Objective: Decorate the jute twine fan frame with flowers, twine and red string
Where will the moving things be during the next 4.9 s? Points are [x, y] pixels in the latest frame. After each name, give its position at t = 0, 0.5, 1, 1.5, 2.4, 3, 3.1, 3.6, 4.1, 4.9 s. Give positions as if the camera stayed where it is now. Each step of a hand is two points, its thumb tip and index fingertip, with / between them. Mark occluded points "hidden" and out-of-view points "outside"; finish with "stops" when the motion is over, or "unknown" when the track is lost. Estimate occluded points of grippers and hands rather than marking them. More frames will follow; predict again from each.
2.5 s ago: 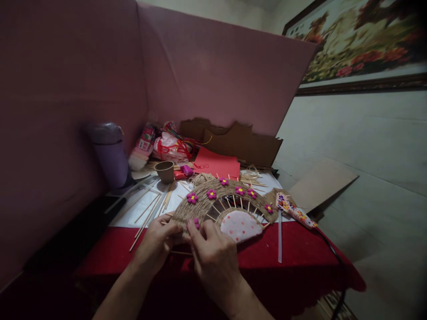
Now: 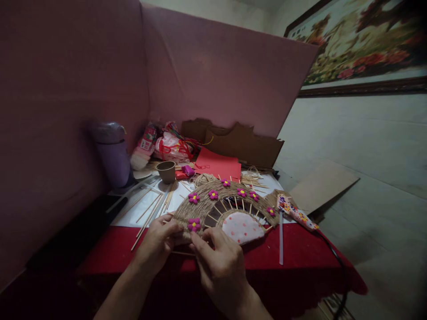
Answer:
jute twine fan with purple flowers: [227, 210] [227, 209] [227, 210] [228, 209] [230, 209] [230, 209] [230, 209] [231, 209] [217, 196] [201, 199]
left hand: [188, 227]/[184, 221] [188, 225]/[181, 222] [192, 225]/[187, 218] [194, 225]/[189, 217] [197, 216]/[187, 214] [192, 214]/[187, 219] [192, 215]/[186, 218] [184, 211]/[183, 210] [163, 199]/[167, 192] unknown
right hand: [198, 246]/[189, 233] [195, 240]/[189, 223] [198, 242]/[191, 226] [198, 242]/[192, 226] [202, 239]/[196, 222] [194, 239]/[191, 220] [193, 239]/[190, 220] [265, 254]/[258, 241] [257, 221]/[253, 219] [233, 226]/[227, 230]

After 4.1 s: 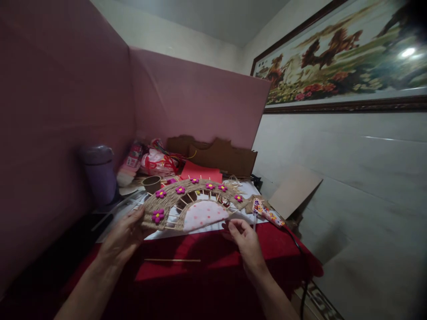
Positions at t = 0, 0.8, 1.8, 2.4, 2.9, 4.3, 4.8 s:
jute twine fan with purple flowers: [197, 204] [186, 209] [185, 205] [185, 204] [183, 203] stops
right hand: [230, 222]/[230, 222] [213, 230]/[208, 235] [215, 231]/[211, 236] [214, 231]/[210, 233] [212, 224]/[216, 231] [217, 219]/[217, 227] [218, 221]/[217, 232]

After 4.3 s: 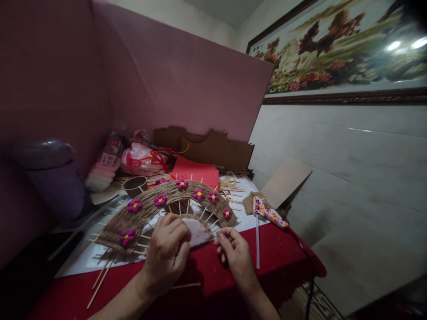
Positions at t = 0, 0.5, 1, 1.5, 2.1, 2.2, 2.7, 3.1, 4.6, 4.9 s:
left hand: [186, 234]/[189, 245] [186, 237]/[187, 247] [191, 232]/[189, 246] [190, 244]/[195, 249] [205, 247]/[204, 253] [206, 247]/[207, 252] [204, 249]/[207, 256] [203, 247]/[203, 256] [201, 243]/[198, 250] [202, 245]/[197, 252]
right hand: [218, 231]/[218, 238] [219, 232]/[218, 245] [212, 243]/[216, 259] [212, 240]/[211, 250] [211, 243]/[214, 257] [211, 243]/[215, 259] [219, 224]/[221, 233] [215, 177]/[215, 181] [190, 185]/[184, 187] [187, 186]/[178, 189]

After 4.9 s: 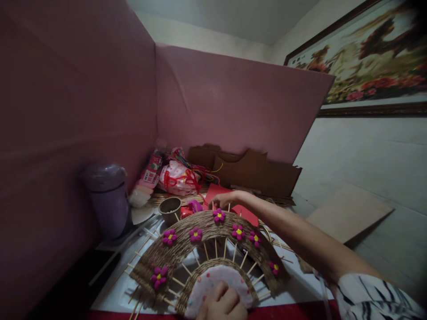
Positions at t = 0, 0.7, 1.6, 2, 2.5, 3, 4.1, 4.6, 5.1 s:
jute twine fan with purple flowers: [211, 258] [211, 258] [211, 256] [212, 256] [211, 256] [210, 257] outside [208, 308] [213, 280]
yellow clay packet: hidden hidden [224, 194] [219, 204] stops
left hand: [246, 312]/[237, 316] [248, 309]/[238, 319] [254, 310]/outside [255, 318]/outside [251, 313]/[257, 313] [249, 318]/[258, 316] outside outside outside
right hand: [222, 211]/[211, 214] [216, 214]/[213, 213] [235, 198]/[224, 194] [241, 199]/[243, 208] [250, 216]/[258, 226] [214, 199]/[217, 206] outside unknown

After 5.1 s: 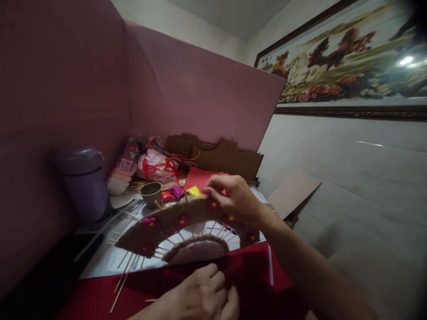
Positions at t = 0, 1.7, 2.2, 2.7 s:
red paper sheet: [204, 180] [219, 144] [229, 135] [201, 177]
right hand: [203, 190]/[208, 197] [234, 154]/[238, 157] [244, 148]/[250, 152] [220, 172]/[220, 177]

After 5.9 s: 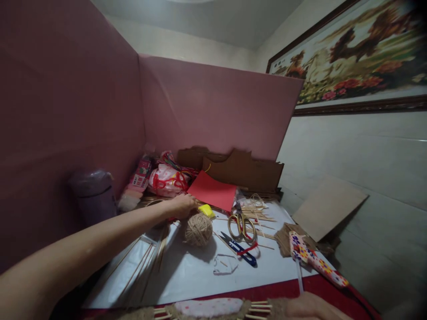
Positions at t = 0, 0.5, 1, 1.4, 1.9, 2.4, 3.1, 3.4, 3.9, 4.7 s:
brown clay packet: hidden hidden [192, 169] [159, 156] [172, 199] [208, 236] [204, 262] [205, 260] [206, 262] [207, 265]

